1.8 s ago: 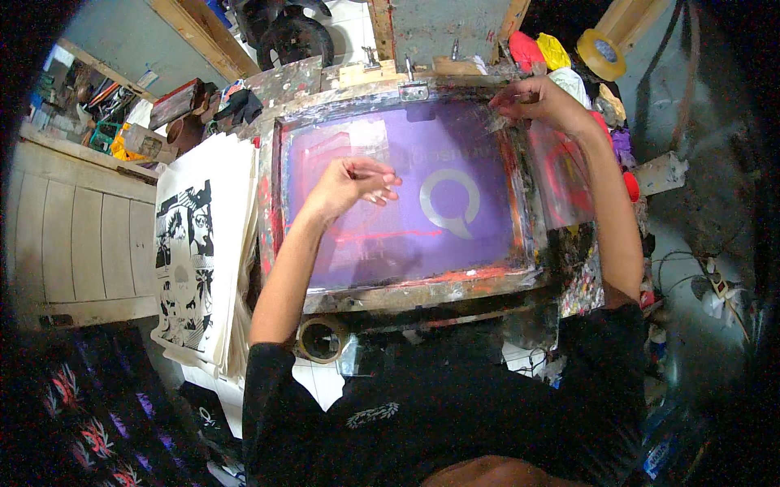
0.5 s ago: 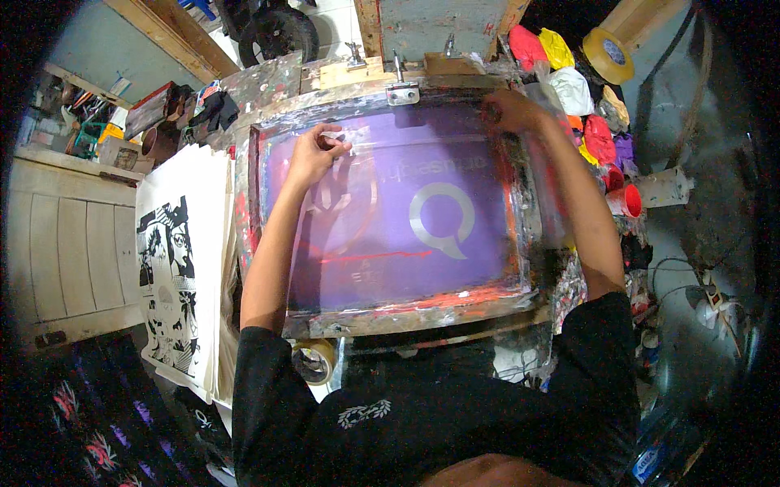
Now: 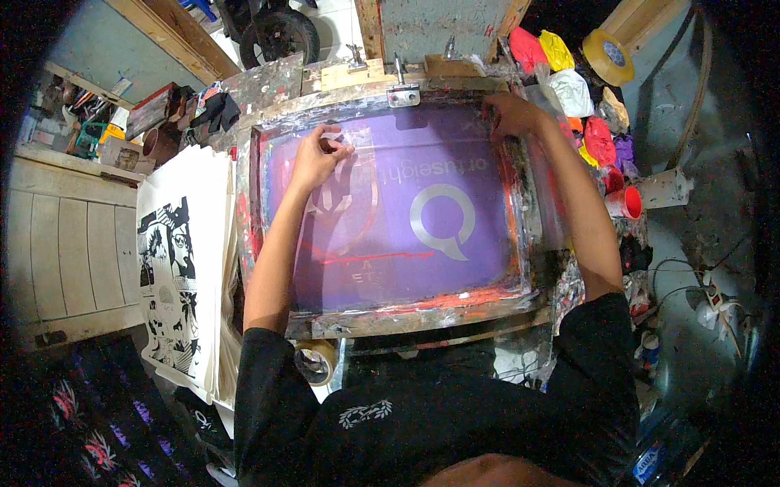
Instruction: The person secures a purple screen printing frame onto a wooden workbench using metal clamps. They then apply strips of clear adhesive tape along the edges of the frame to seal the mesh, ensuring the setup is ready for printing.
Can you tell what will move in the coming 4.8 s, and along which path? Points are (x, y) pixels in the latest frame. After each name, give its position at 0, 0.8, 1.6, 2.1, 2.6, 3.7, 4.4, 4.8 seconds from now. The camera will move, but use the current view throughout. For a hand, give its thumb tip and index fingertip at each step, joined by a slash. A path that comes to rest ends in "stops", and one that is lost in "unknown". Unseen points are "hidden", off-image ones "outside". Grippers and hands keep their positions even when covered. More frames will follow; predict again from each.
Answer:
roll of clear tape with patterned core: (314, 363) (314, 363) (314, 363) (314, 363) (314, 363) (269, 352) outside (289, 418)
strip of clear tape: hidden hidden hidden hidden hidden (400, 334) outside (603, 257)
left hand: (351, 150)/(340, 134) (357, 152)/(334, 132) (358, 146)/(349, 130) (370, 143)/(355, 122) (313, 175)/(292, 153) (302, 360)/(283, 344) outside (332, 430)/(328, 432)
right hand: (496, 138)/(486, 114) (496, 144)/(491, 129) (492, 124)/(488, 113) (482, 137)/(481, 122) (464, 187)/(468, 153) (513, 299)/(513, 296) (657, 309)/(660, 302) (622, 273)/(619, 264)

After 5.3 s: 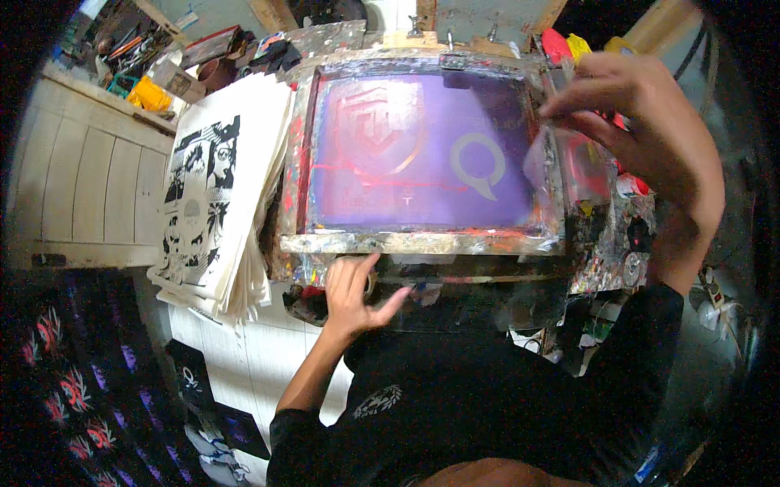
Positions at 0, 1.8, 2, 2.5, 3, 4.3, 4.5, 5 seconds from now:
roll of clear tape with patterned core: hidden (358, 277) (358, 277) (358, 277) (358, 277) (362, 248) (332, 227) (298, 367)
strip of clear tape: (536, 152) (451, 87) (451, 86) (450, 83) (456, 84) hidden hidden hidden
strip of clear tape: hidden hidden hidden hidden hidden (423, 249) (448, 237) (564, 382)
left hand: (405, 285)/(374, 245) (393, 93)/(375, 81) (392, 93)/(375, 80) (397, 91)/(376, 72) (419, 92)/(411, 84) (390, 261)/(370, 243) (360, 237)/(351, 217) (373, 420)/(366, 420)
right hand: (568, 121)/(555, 106) (516, 96)/(514, 79) (517, 98)/(515, 83) (514, 96)/(512, 79) (503, 97)/(506, 92) (456, 240)/(454, 237) (533, 224)/(534, 224) (678, 278)/(677, 273)

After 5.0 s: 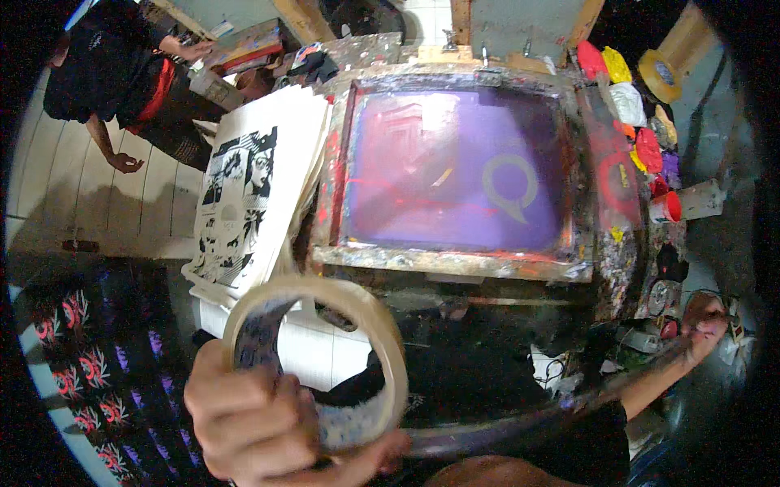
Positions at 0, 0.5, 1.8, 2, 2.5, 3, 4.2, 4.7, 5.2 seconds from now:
roll of clear tape with patterned core: (314, 365) (281, 407) (390, 297) stops
strip of clear tape: (561, 416) (534, 415) (487, 106) (476, 112) (449, 92) (498, 97) (494, 97) (500, 102) (493, 104)
left hand: (371, 420)/(363, 420) (286, 485)/(271, 450) (469, 166)/(469, 139) (437, 152)/(442, 138) (396, 101)/(395, 102) (439, 97)/(434, 99) (442, 100)/(418, 87) (462, 104)/(456, 95) (463, 107)/(449, 90)
right hand: (698, 324)/(698, 318) (666, 280)/(669, 278) (513, 75)/(513, 74) (510, 83)/(513, 86) (510, 59)/(507, 67) (557, 109)/(553, 98) (554, 105)/(552, 97) (538, 107)/(541, 103) (525, 113)/(531, 105)

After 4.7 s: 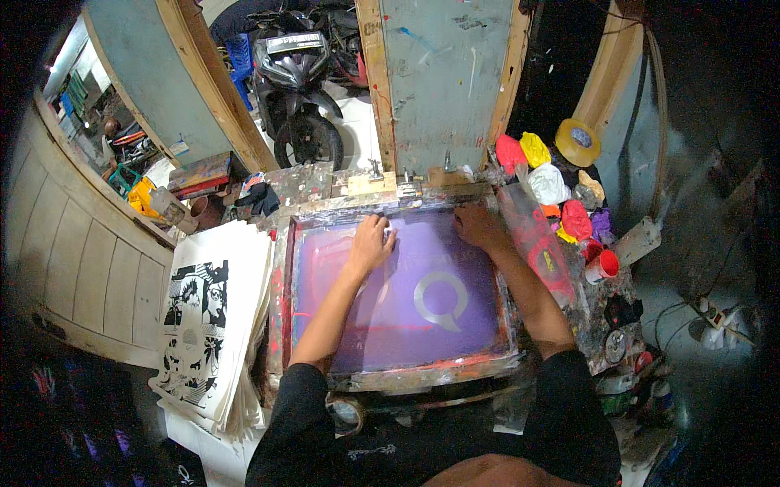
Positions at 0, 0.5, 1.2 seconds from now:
left hand: (388, 231)/(381, 223) (389, 232)/(376, 217) (364, 394)/(340, 371)
right hand: (459, 216)/(462, 210) (447, 225)/(453, 215) (405, 292)/(408, 261)

